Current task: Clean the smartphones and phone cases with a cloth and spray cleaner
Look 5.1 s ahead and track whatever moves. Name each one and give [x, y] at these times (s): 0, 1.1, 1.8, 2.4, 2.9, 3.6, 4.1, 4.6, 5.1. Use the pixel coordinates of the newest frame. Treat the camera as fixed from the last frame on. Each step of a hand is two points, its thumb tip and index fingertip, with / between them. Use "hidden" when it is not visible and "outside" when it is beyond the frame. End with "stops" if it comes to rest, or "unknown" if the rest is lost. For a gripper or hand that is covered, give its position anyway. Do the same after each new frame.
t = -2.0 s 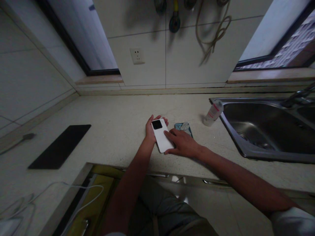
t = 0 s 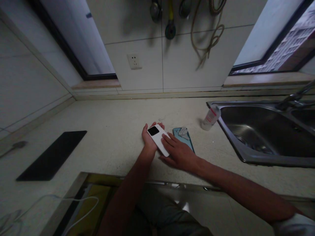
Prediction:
white smartphone with black screen: [160, 140] [160, 136] [163, 137] [165, 140] [170, 144] [172, 142] [169, 139] [170, 141] [170, 142]
light blue phone case: [185, 140] [185, 140] [185, 140] [185, 140] [183, 143] [179, 147] [173, 139] stops
small grey cleaning cloth: [183, 132] [184, 132] [183, 135] [200, 136] [202, 134] stops
left hand: [148, 124]/[154, 124] [159, 122]/[160, 126] [164, 124]/[163, 127] [161, 123]/[166, 130] [170, 132]/[167, 129] [169, 129]/[164, 125] [164, 124]/[159, 124] [162, 124]/[162, 128] [164, 125]/[164, 128]
right hand: [162, 158]/[160, 141] [179, 132]/[176, 125] [187, 140]/[181, 134] [201, 139]/[198, 136] [189, 147]/[187, 144] [179, 147]/[176, 146] [173, 146]/[170, 143] [174, 146]/[172, 144] [173, 144]/[172, 146]

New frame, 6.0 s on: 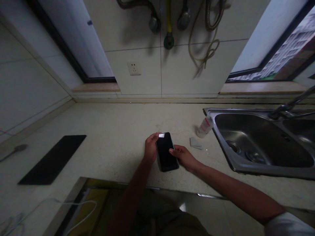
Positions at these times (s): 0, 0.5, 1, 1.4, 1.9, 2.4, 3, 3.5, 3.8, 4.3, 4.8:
white smartphone with black screen: [167, 151] [164, 147] [163, 144] [165, 145] [165, 143] [167, 139] [166, 143] [160, 151] [156, 150] stops
light blue phone case: [167, 153] [165, 148] [163, 145] [165, 146] [165, 144] [167, 140] [165, 144] [161, 152] [156, 151] stops
small grey cleaning cloth: [196, 143] [196, 143] [196, 143] [196, 143] [196, 143] [196, 143] [196, 143] [196, 143] [196, 143] [192, 149] [191, 150]
left hand: [159, 134]/[161, 134] [154, 132]/[157, 132] [146, 129]/[154, 130] [155, 133]/[154, 134] [154, 133]/[153, 134] [162, 138]/[158, 133] [159, 134]/[156, 130] [169, 146]/[157, 132] [163, 145]/[153, 131] [161, 144]/[150, 133] [161, 141]/[154, 133]
right hand: [169, 150]/[170, 154] [167, 157]/[166, 151] [169, 155]/[170, 146] [175, 151]/[175, 142] [173, 153]/[172, 144] [176, 145]/[178, 143] [173, 150]/[174, 149] [164, 170]/[167, 169] [177, 153]/[174, 151] [197, 158]/[191, 154] [196, 153]/[192, 150]

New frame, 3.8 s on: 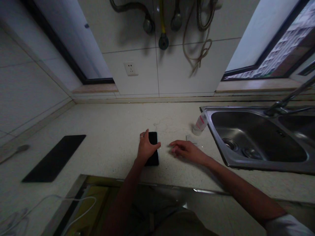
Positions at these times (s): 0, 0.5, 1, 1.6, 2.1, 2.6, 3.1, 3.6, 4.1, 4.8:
small grey cleaning cloth: [191, 139] [187, 147] stops
left hand: [159, 143]/[150, 130] [158, 143]/[148, 132] [158, 139]/[151, 132] [153, 148]/[147, 142] [155, 147]/[145, 141] [155, 144]/[146, 136] [155, 144]/[146, 135] [156, 144]/[143, 134] [161, 136]/[147, 131] unknown
right hand: [173, 150]/[170, 148] [193, 154]/[187, 151] [191, 150]/[188, 147] [190, 147]/[187, 146] [180, 155]/[176, 151] [174, 151]/[171, 150] [174, 153]/[171, 152] [174, 153]/[171, 152] [166, 158]/[162, 156] [167, 159]/[166, 155]

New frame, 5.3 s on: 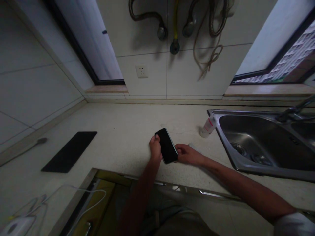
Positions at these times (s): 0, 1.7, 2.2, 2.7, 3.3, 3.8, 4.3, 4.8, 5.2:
white smartphone with black screen: [166, 146] [166, 145] [167, 142] [168, 141] [163, 143] [160, 145] [149, 136] [149, 143] [149, 144]
light blue phone case: [167, 146] [167, 145] [168, 142] [170, 139] [164, 142] [162, 143] [179, 136] [176, 143] [175, 146]
left hand: [159, 134]/[160, 138] [160, 133]/[160, 138] [166, 134]/[162, 133] [179, 149]/[168, 138] [172, 152]/[169, 145] [169, 155]/[169, 147] [156, 142]/[149, 132] [157, 146]/[146, 137] [157, 146]/[145, 137]
right hand: [174, 160]/[175, 155] [176, 159]/[173, 153] [176, 155]/[175, 151] [178, 155]/[174, 150] [173, 154]/[168, 147] [174, 155]/[166, 146] [192, 134]/[187, 134] [184, 151]/[183, 145] [182, 157]/[179, 152]

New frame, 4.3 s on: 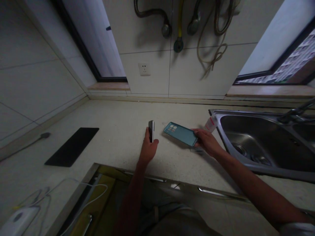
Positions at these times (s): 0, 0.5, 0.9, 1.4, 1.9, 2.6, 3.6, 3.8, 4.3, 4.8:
white smartphone with black screen: [151, 133] [151, 140] stops
light blue phone case: [180, 134] [178, 141] stops
clear cleaner bottle with pink label: [210, 125] [210, 125] [210, 125] [210, 125] [210, 125] [211, 124] [188, 132] [188, 132] [189, 132] [194, 129]
left hand: [157, 140]/[150, 130] [158, 143]/[147, 135] [158, 143]/[146, 135] [157, 144]/[148, 136] [155, 144]/[148, 137] [156, 141]/[148, 135] [171, 127]/[174, 127] [172, 126]/[175, 127] [174, 124]/[178, 132] [170, 122]/[177, 130]
right hand: [194, 132]/[188, 132] [185, 149]/[184, 143] [182, 155]/[179, 150] [182, 156]/[179, 152] [209, 130]/[206, 126] [204, 129]/[207, 127] [192, 133]/[189, 130] [193, 132]/[191, 129] [194, 133]/[192, 130] [203, 126]/[201, 125]

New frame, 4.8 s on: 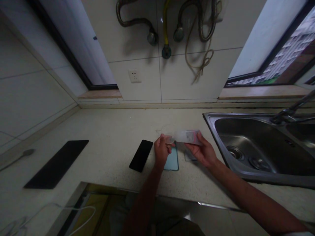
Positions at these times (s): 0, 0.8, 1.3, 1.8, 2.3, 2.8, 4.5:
small grey cleaning cloth: [190, 156] [189, 155] [189, 154] [184, 147] [177, 143] [177, 136] hidden
clear cleaner bottle with pink label: [188, 137] [201, 129] [199, 131] [199, 132] [199, 132] [197, 133] [197, 134]
left hand: [162, 132]/[170, 139] [196, 154]/[194, 156] [189, 162]/[188, 162] [181, 148]/[185, 150] [177, 136]/[178, 138] [180, 143]/[177, 138] unknown
right hand: [196, 135]/[195, 133] [211, 127]/[206, 126] [209, 127]/[204, 127] [208, 128]/[204, 128] [207, 128]/[203, 128] stops

